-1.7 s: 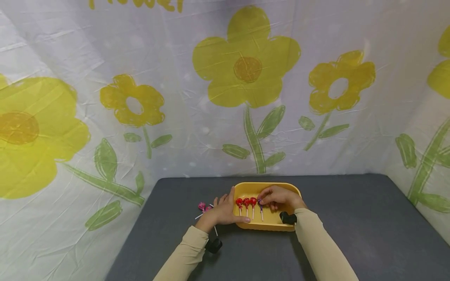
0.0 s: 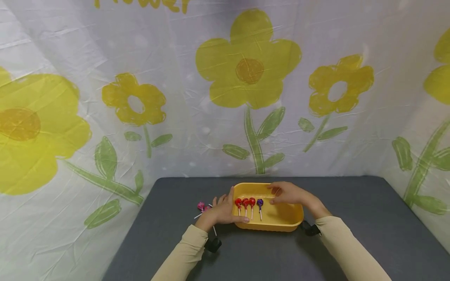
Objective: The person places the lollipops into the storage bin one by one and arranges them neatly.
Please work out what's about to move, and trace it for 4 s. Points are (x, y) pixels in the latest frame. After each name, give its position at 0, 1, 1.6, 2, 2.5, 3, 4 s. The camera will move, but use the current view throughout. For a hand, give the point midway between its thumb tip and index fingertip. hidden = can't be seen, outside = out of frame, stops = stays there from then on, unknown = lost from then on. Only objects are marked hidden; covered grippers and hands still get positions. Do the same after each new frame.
right hand: (264, 195) (284, 202) stops

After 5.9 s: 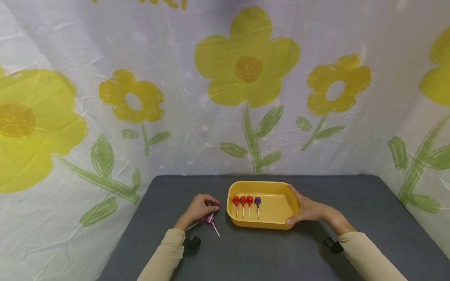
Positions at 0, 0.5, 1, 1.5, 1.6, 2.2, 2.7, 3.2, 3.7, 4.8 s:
purple lollipop: (214, 210) (214, 209) (217, 200) (222, 193) (224, 191) (233, 188) (241, 184) (254, 185) (261, 188) (265, 197)
left hand: (216, 206) (217, 202) (217, 196) (223, 188) (224, 187) (232, 182) (240, 178) (251, 179) (257, 182) (261, 191)

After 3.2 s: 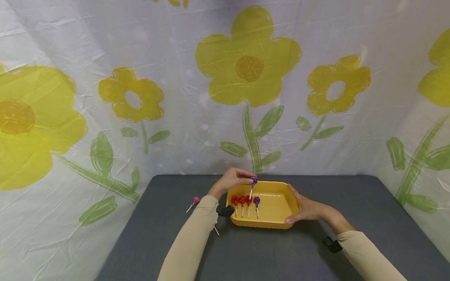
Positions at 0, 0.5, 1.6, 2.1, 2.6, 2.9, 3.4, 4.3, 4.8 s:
purple lollipop: (254, 185) (260, 188) (264, 197) (264, 200) stops
left hand: (250, 178) (257, 182) (260, 191) (261, 194) stops

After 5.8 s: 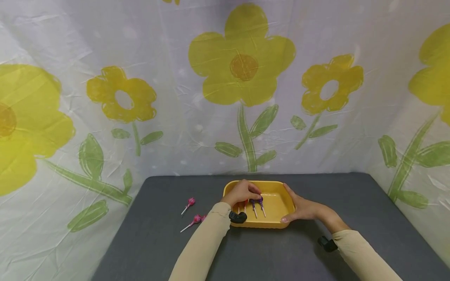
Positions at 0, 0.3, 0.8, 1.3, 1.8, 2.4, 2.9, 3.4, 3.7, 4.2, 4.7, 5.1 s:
left hand: (257, 195) (257, 196) (254, 197) (257, 195) (256, 196) (255, 197) (256, 198) (252, 192) (240, 185) (220, 192) (205, 204) (198, 211)

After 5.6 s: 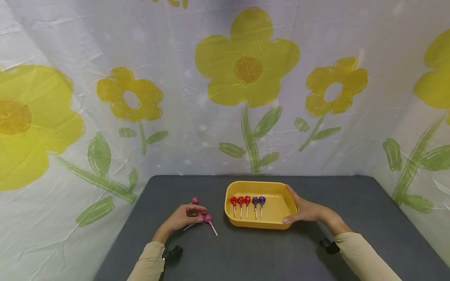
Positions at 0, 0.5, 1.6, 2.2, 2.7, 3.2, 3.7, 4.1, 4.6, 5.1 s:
pink lollipop: (198, 221) (198, 219) (198, 221) (199, 217) (204, 207) (215, 193) (233, 181) (252, 176) (264, 178) (266, 186)
left hand: (201, 214) (200, 215) (200, 217) (200, 213) (205, 202) (217, 189) (236, 176) (252, 171) (261, 173) (264, 180)

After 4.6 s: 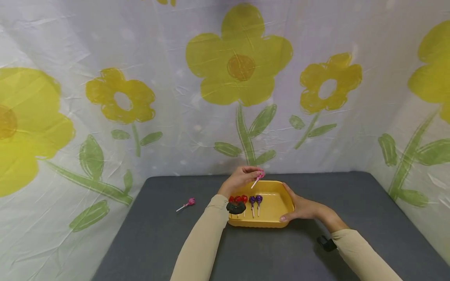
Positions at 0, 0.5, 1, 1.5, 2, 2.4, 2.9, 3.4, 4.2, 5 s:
pink lollipop: (260, 177) (263, 184) (266, 188) (267, 193) (267, 194) (267, 195) (268, 200) stops
left hand: (257, 172) (260, 179) (262, 183) (263, 188) (264, 188) (264, 189) (266, 194) (266, 195) (265, 196) (264, 191)

